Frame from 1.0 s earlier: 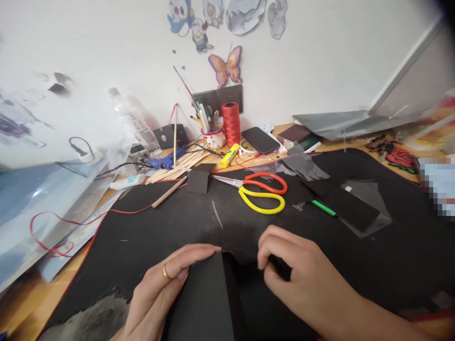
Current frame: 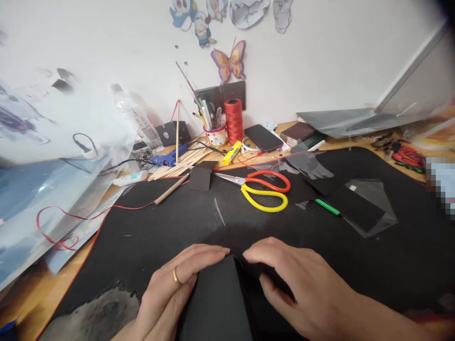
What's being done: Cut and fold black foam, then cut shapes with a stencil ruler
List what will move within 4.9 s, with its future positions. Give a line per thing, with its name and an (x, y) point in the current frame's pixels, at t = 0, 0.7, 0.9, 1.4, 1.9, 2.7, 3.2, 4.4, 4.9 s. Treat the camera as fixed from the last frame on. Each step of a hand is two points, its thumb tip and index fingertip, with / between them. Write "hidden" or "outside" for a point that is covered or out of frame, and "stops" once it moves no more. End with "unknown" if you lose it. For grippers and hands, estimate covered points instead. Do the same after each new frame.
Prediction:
black folded box: (224, 300) (228, 294) (229, 292) (228, 283) (227, 324) (229, 309) (230, 307) (226, 264) (226, 261)
left hand: (201, 281)/(226, 261) (209, 286)/(235, 267) unknown
right hand: (269, 272)/(246, 262) (257, 276)/(246, 259) (258, 283)/(249, 262) (260, 271)/(250, 262) (286, 317)/(242, 272) (260, 290)/(232, 252) (262, 286)/(234, 248) (258, 240)/(245, 237) (257, 247)/(244, 236)

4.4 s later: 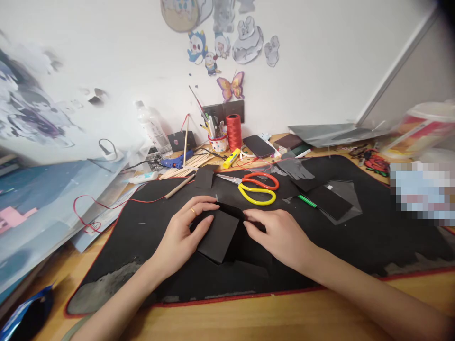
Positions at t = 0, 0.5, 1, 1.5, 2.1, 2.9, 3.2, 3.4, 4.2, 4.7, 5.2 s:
black folded box: (224, 237) (224, 235) (219, 233) (216, 235) (213, 235) (219, 234) (219, 234) (218, 234) (220, 235) (208, 216) (220, 227)
left hand: (212, 217)/(221, 211) (211, 213)/(215, 200) (212, 213)/(213, 195) (205, 208)/(212, 201) (201, 203)/(212, 204) (199, 276)/(209, 241) (198, 277)/(210, 243) (198, 251)/(211, 239) (200, 278)/(213, 244) (198, 241)/(197, 217) (210, 260)/(206, 217)
right hand: (249, 221)/(239, 220) (248, 226)/(239, 218) (234, 217)/(227, 209) (232, 219)/(228, 215) (226, 249)/(219, 223) (240, 249)/(234, 231) (238, 251)/(231, 234) (240, 251)/(233, 235) (238, 249)/(237, 237) (241, 224)/(239, 201) (239, 243)/(236, 251)

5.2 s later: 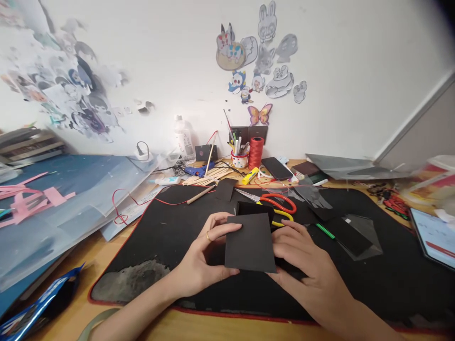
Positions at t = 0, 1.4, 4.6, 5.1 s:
black folded box: (250, 241) (243, 234) (245, 237) (240, 234)
left hand: (238, 271)/(239, 229) (234, 255)/(237, 224) (236, 273)/(243, 276) (238, 250)/(237, 251)
right hand: (268, 259)/(266, 266) (270, 248)/(261, 248) (266, 257)/(256, 260) (263, 260)/(268, 227)

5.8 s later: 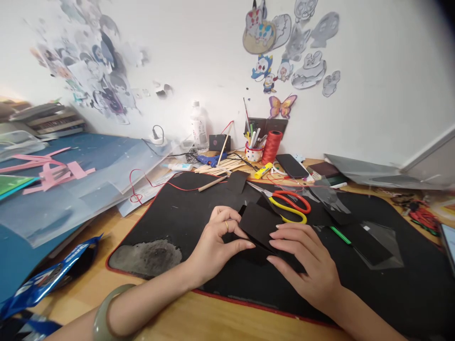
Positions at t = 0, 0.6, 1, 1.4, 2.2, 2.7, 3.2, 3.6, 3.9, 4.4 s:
black folded box: (260, 230) (258, 232) (256, 234) (254, 234) (252, 235) (253, 236) (254, 250) (258, 238) (253, 218) (252, 223)
left hand: (255, 244)/(249, 243) (245, 243)/(236, 239) (239, 242)/(234, 230) (241, 243)/(237, 231) (251, 275)/(243, 199) (259, 267)/(248, 206) (252, 292)/(255, 217) (247, 256)/(253, 205) (231, 216)/(228, 182) (237, 213)/(247, 200)
right hand: (273, 253)/(272, 246) (274, 258)/(273, 255) (273, 257)/(271, 254) (273, 254)/(271, 241) (271, 255)/(267, 249) (285, 239)/(281, 229) (270, 213)/(260, 206) (281, 213)/(280, 212) (284, 208)/(288, 213) (283, 216)/(283, 212)

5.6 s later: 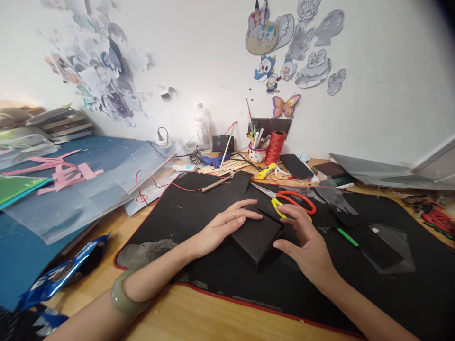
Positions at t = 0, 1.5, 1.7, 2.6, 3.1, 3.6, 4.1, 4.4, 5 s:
black folded box: (256, 237) (263, 244) (261, 239) (258, 210) (258, 211) (258, 213) (261, 209) (264, 208) (260, 219)
left hand: (246, 219)/(264, 220) (251, 217)/(258, 232) (247, 248)/(258, 216) (255, 218)/(257, 193) (249, 200)/(253, 189) (248, 202)/(250, 190) (239, 197)/(248, 191) (247, 201)/(252, 198) (262, 217)/(254, 196)
right hand: (272, 237)/(278, 210) (267, 275)/(272, 240) (267, 264)/(273, 235) (264, 228)/(274, 189) (265, 224)/(275, 187) (265, 222)/(275, 186) (263, 228)/(272, 193) (272, 219)/(272, 192) (269, 224)/(268, 195)

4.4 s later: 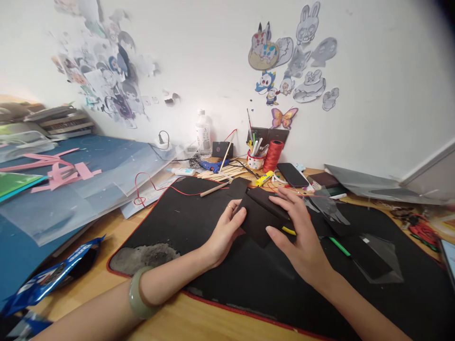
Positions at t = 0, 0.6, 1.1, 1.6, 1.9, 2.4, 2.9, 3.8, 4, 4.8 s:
black folded box: (262, 216) (258, 226) (260, 226) (265, 237) (266, 239) (266, 237) (267, 231) (272, 245) (279, 248) (267, 236)
left hand: (246, 208)/(250, 205) (259, 224)/(252, 203) (265, 241)/(253, 202) (260, 271)/(262, 221) (260, 277)/(261, 221) (266, 272)/(263, 216) (270, 247)/(261, 214) (246, 227)/(273, 209) (248, 222)/(278, 213) (236, 202)/(259, 207)
right hand: (269, 226)/(270, 201) (266, 232)/(265, 203) (258, 244)/(263, 209) (264, 261)/(266, 228) (266, 264)/(267, 229) (265, 260)/(268, 225) (272, 234)/(268, 219) (282, 223)/(267, 223) (286, 224)/(266, 231) (272, 235)/(245, 243)

